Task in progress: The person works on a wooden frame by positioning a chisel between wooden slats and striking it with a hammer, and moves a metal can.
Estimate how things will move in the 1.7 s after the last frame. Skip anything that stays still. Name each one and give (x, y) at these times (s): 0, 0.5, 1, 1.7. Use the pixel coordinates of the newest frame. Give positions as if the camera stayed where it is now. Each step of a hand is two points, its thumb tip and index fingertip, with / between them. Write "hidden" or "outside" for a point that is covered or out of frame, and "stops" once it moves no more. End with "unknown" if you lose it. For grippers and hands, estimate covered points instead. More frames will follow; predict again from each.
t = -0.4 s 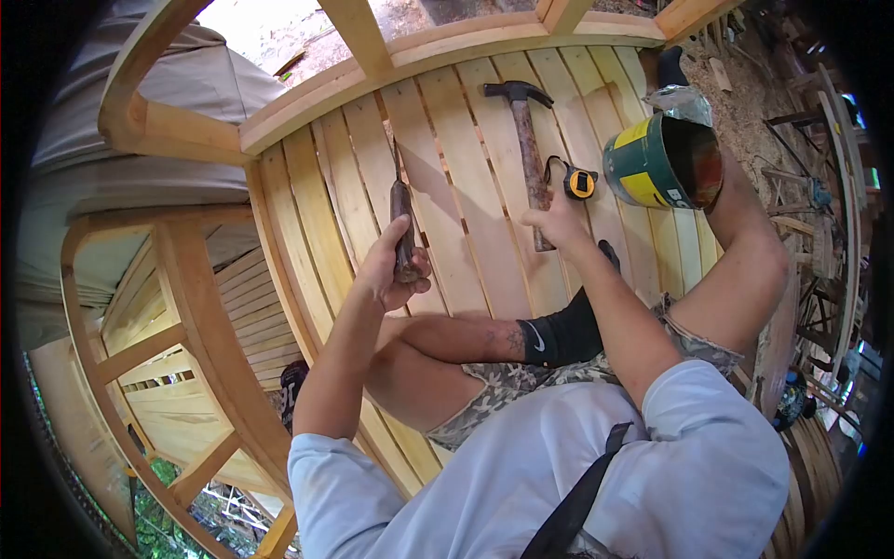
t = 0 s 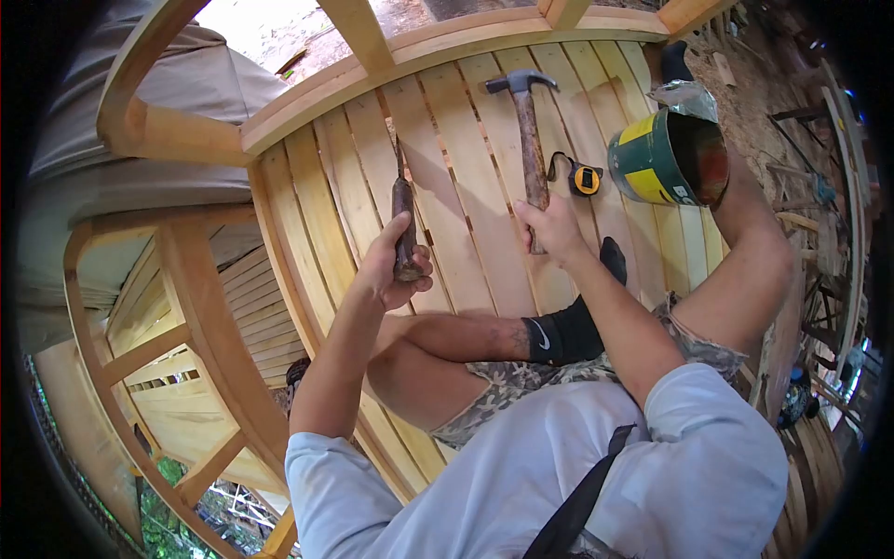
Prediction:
claw hammer with wooden handle: (529, 145) (462, 88) (459, 86) (468, 122)
right hand: (520, 208)/(525, 214) (487, 166)/(497, 164) (473, 171)/(485, 156) (495, 185)/(505, 184)

